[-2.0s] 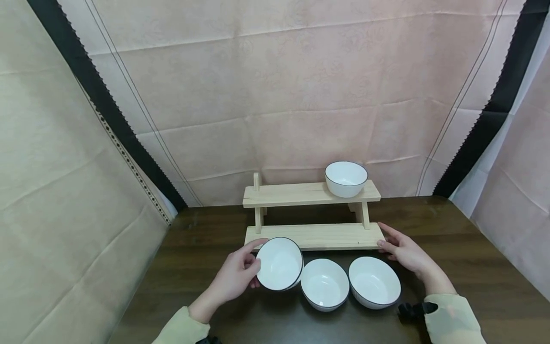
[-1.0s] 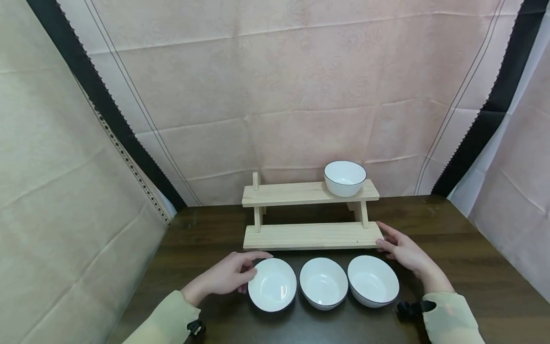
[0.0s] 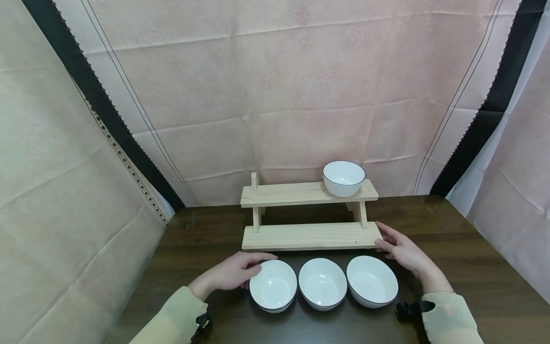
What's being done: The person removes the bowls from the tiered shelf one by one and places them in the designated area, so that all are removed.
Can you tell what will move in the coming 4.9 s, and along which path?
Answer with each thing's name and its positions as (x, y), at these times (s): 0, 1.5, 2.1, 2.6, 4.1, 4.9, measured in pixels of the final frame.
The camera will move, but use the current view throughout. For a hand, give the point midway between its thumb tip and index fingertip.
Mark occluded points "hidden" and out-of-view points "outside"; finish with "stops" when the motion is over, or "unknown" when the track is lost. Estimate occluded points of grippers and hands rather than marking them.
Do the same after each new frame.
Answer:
white bowl with dark rim: (273, 286) (297, 286) stops
left hand: (267, 263) (279, 240) (300, 233) (312, 201) (329, 173) (331, 171)

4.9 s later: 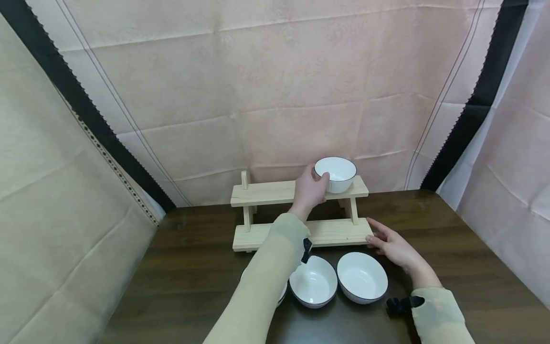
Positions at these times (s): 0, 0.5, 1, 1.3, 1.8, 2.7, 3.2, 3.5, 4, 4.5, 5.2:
white bowl with dark rim: (335, 175) (335, 175) (333, 176) (332, 175) (329, 177) (324, 175) (309, 190) (294, 214) (275, 234) (251, 245) (223, 266)
left hand: (320, 168) (317, 171) (315, 174) (314, 175) (310, 177) (304, 174) (288, 188) (274, 209) (256, 228) (231, 239) (205, 259)

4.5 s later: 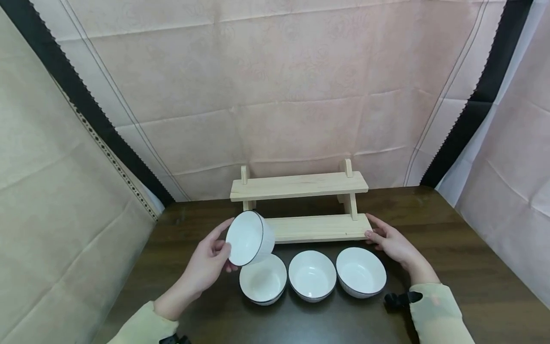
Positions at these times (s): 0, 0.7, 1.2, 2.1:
white bowl with dark rim: (250, 239) (223, 260) (215, 272) hidden
left hand: (231, 233) (204, 253) (199, 262) unknown

